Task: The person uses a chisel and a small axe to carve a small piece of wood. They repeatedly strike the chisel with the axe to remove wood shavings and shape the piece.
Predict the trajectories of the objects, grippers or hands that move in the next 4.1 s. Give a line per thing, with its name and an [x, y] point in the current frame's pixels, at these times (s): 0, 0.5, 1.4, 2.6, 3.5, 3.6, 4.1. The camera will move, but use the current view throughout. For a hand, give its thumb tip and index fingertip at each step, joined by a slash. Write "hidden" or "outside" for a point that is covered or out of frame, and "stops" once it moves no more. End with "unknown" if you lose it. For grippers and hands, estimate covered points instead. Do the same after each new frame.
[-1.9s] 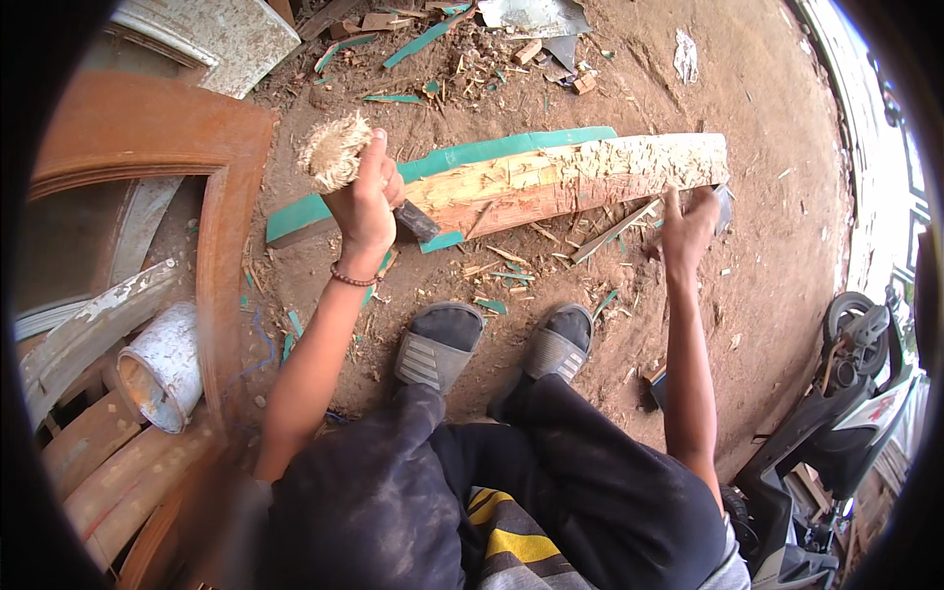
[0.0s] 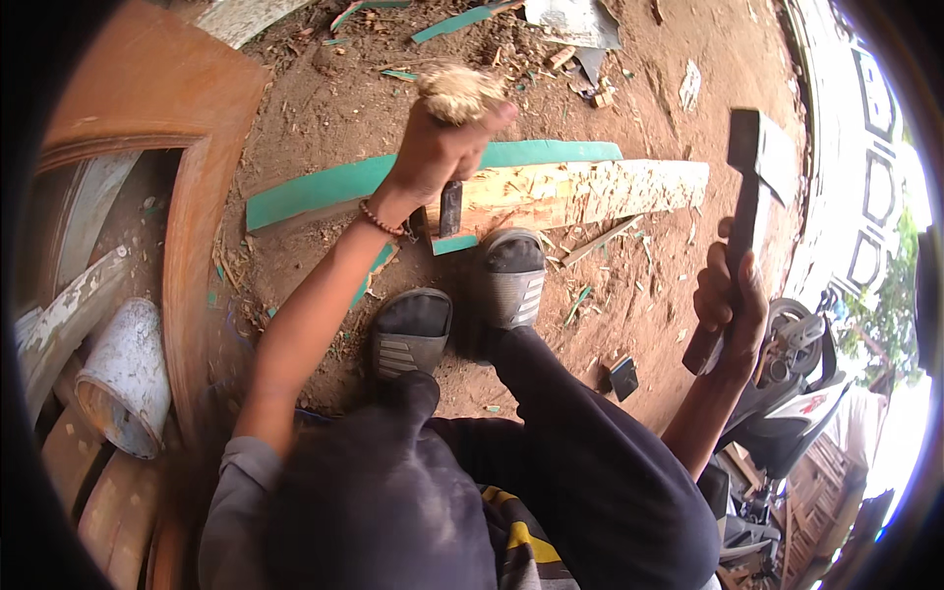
chisel with frayed wooden handle: [456, 155] [449, 147] [445, 156] [453, 151] [379, 148] [403, 115] [465, 180]
small axe: [745, 233] [637, 60] [541, 73] [576, 25] [650, 226] [659, 263] [601, 330]
left hand: [500, 114]/[470, 135] [495, 104]/[466, 123] [485, 107]/[454, 126] [490, 104]/[464, 127] [432, 95]/[406, 127] [443, 126]/[423, 134] [467, 199]/[453, 171]
right hand: [745, 255]/[723, 230] [629, 76]/[619, 83] [538, 96]/[543, 95] [568, 42]/[564, 37] [637, 250]/[639, 252] [640, 280]/[637, 281] [587, 338]/[583, 343]

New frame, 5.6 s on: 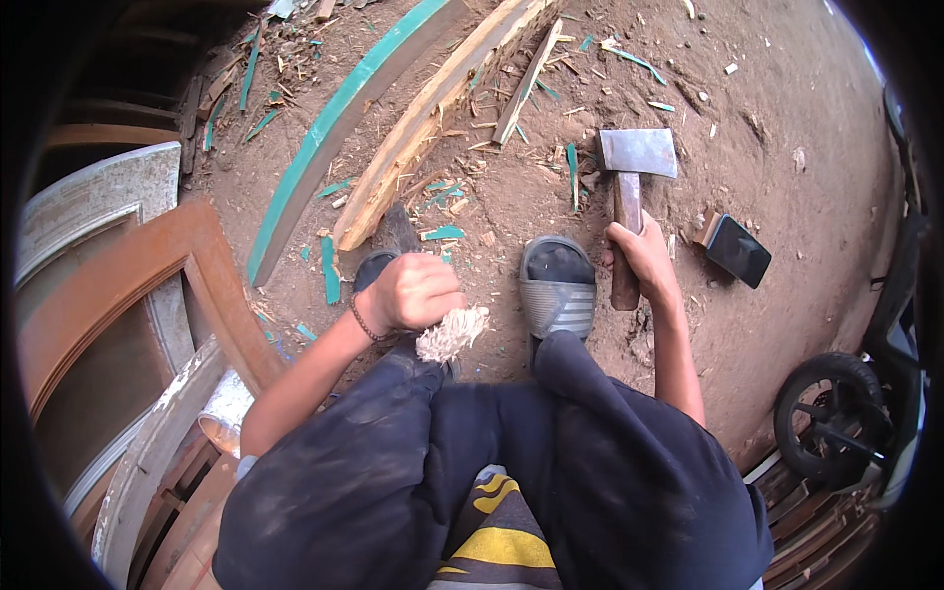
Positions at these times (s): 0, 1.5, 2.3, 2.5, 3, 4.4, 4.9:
chisel with frayed wooden handle: [423, 283] [408, 204] [287, 264] [300, 261] [296, 253] [328, 201] [275, 257]
small axe: [628, 206] [621, 226] [549, 193] [541, 191] [511, 188] [278, 202] [450, 181]
left hand: [449, 313]/[451, 302] [436, 220]/[421, 190] [304, 222]/[312, 235] [302, 217]/[322, 241] [309, 214]/[323, 222] [354, 176]/[344, 164] [270, 222]/[291, 237]
right hand: [609, 228]/[614, 225] [560, 290]/[574, 229] [509, 256]/[526, 205] [506, 260]/[521, 212] [495, 277]/[516, 224] [310, 349]/[320, 275] [454, 279]/[481, 236]

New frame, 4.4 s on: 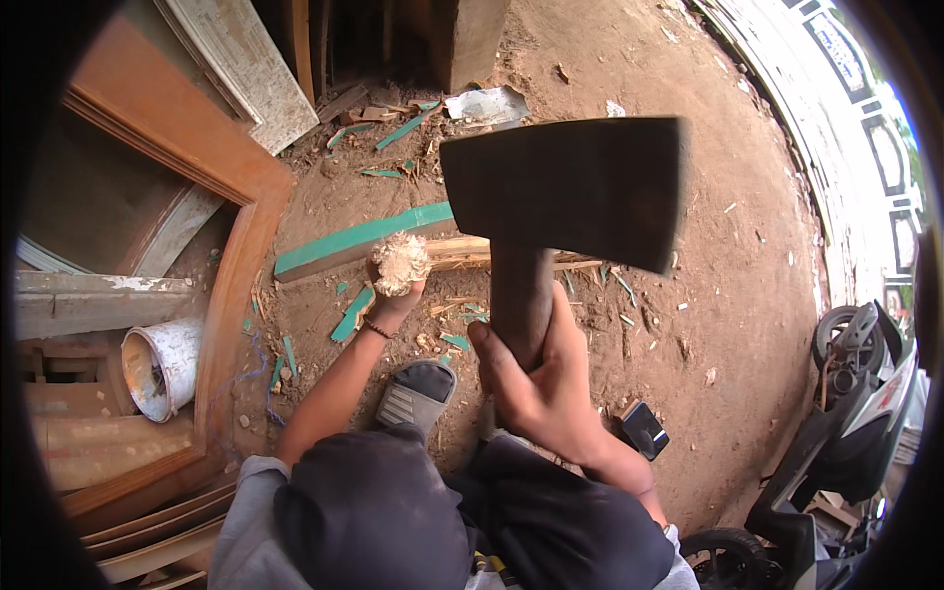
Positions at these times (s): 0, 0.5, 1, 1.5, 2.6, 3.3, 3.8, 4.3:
chisel with frayed wooden handle: [401, 263] [356, 268] [392, 279] [399, 281] [397, 305] [361, 277] [356, 288] [362, 276]
small axe: [528, 258] [541, 304] [571, 340] [558, 334] [481, 335] [541, 372] stops
left hand: [432, 261]/[431, 247] [375, 243]/[378, 265] [415, 248]/[408, 280] [427, 253]/[419, 280] [428, 287]/[425, 289] [383, 250]/[376, 282] [384, 260]/[374, 284] [391, 261]/[388, 271]
right hand: [476, 334]/[503, 302] [520, 354]/[534, 342] [549, 365]/[554, 364] [538, 364]/[542, 359] [478, 384]/[497, 370] [529, 383]/[529, 391] stops

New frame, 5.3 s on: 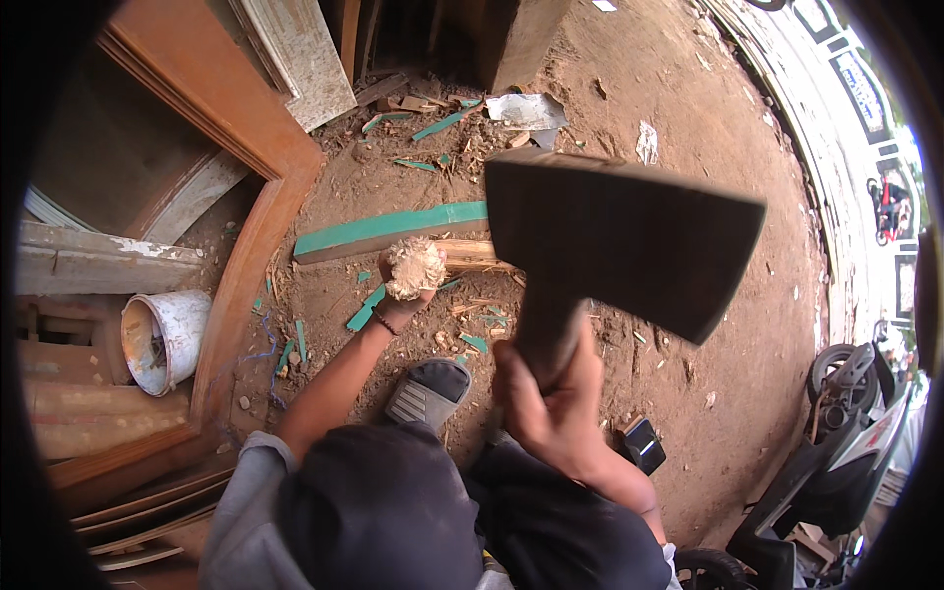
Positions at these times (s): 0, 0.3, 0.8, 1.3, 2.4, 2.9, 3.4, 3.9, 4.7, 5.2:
chisel with frayed wooden handle: [413, 267] [392, 298] [383, 254] [379, 256] [356, 259] [386, 228] [380, 249] [407, 234] [442, 203] [426, 204]
small axe: [563, 288] [436, 297] [557, 316] [389, 255] [442, 285] [548, 295] [553, 268] [541, 283] [538, 293] [544, 301]
curved chipped bare wood piece: [479, 255] [479, 255] [479, 255] [479, 255] [479, 255] [479, 255] [597, 257] [570, 242] [553, 242] [553, 242]
left hand: [426, 268]/[426, 261] [419, 267]/[418, 269] [410, 243]/[411, 252] [403, 256]/[401, 248] [394, 239]/[393, 248] [408, 209]/[395, 235] [393, 220]/[381, 254] [426, 205]/[407, 242] [467, 162]/[458, 171] [451, 158]/[441, 166]
right hand: [490, 351]/[516, 319] [440, 359]/[461, 346] [538, 339]/[544, 344] [429, 328]/[450, 306] [449, 338]/[464, 333] [532, 316]/[541, 326] [539, 289]/[550, 300] [527, 303]/[538, 317] [523, 311]/[535, 319] [531, 321]/[542, 327]

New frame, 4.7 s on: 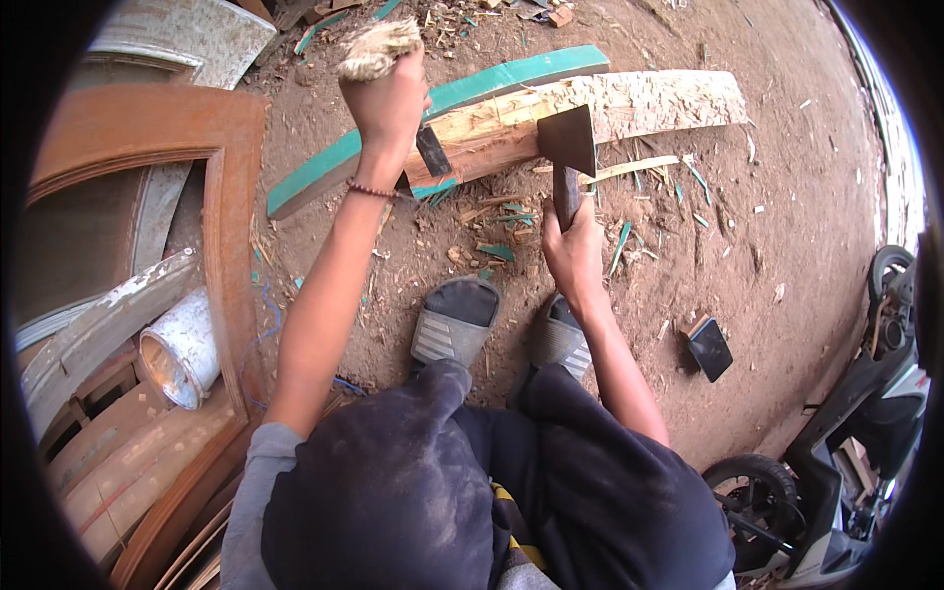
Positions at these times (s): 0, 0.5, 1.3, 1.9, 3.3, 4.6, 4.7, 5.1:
chisel with frayed wooden handle: [403, 100] [388, 107] [408, 106] [388, 98] [415, 104] stops
small axe: [566, 180] [576, 189] [580, 216] [607, 216] [622, 215] [406, 4] outside [411, 11]
left hand: [421, 39]/[410, 55] [403, 42]/[393, 55] [416, 38]/[406, 54] [416, 38]/[409, 59] [422, 51]/[425, 65] [415, 57]/[418, 65] [416, 59]/[420, 68] [422, 59]/[422, 66]
right hand: [550, 206]/[568, 212] [562, 218]/[578, 222] [563, 235]/[580, 239] [609, 215]/[579, 234] [620, 210]/[598, 225] [393, 9]/[428, 12] outside/[443, 3] [411, 0]/[439, 8]

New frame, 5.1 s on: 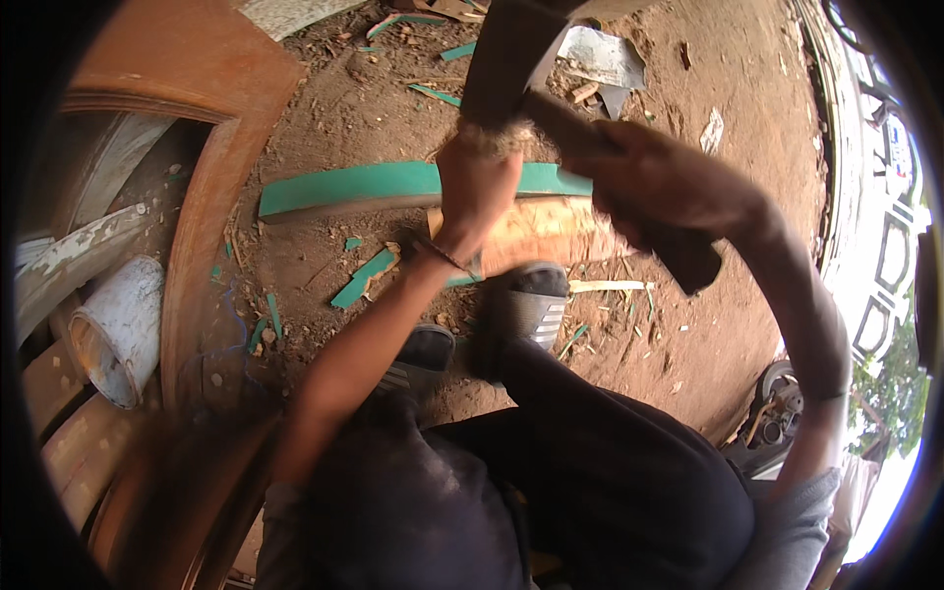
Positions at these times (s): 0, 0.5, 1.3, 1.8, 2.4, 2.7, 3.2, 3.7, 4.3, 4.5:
chisel with frayed wooden handle: [484, 184] [479, 169] [467, 183] [444, 221] [400, 265] [402, 274] [425, 327] [454, 251] [460, 223] [467, 227]
small axe: [572, 136] [567, 127] [580, 124] [643, 289] [604, 321] stops
curved chipped bare wood piece: [568, 232] [568, 232] [568, 232] [568, 232] [568, 232] [568, 232] [568, 232] [589, 222] [599, 219] [599, 224]
left hand: [510, 139]/[503, 141] [500, 137]/[496, 140] [490, 147]/[486, 141] [476, 206]/[468, 201] [402, 231]/[408, 254] [412, 254]/[412, 252] [454, 305]/[451, 312] [473, 236]/[472, 225] [498, 227]/[482, 191] [508, 238]/[495, 189]
right hand: [591, 139]/[583, 135] [568, 143]/[566, 134] [575, 142]/[576, 148] [639, 286]/[627, 297] [526, 300]/[516, 302] [460, 271]/[442, 270] [479, 276]/[450, 296] [467, 282]/[450, 309] stops

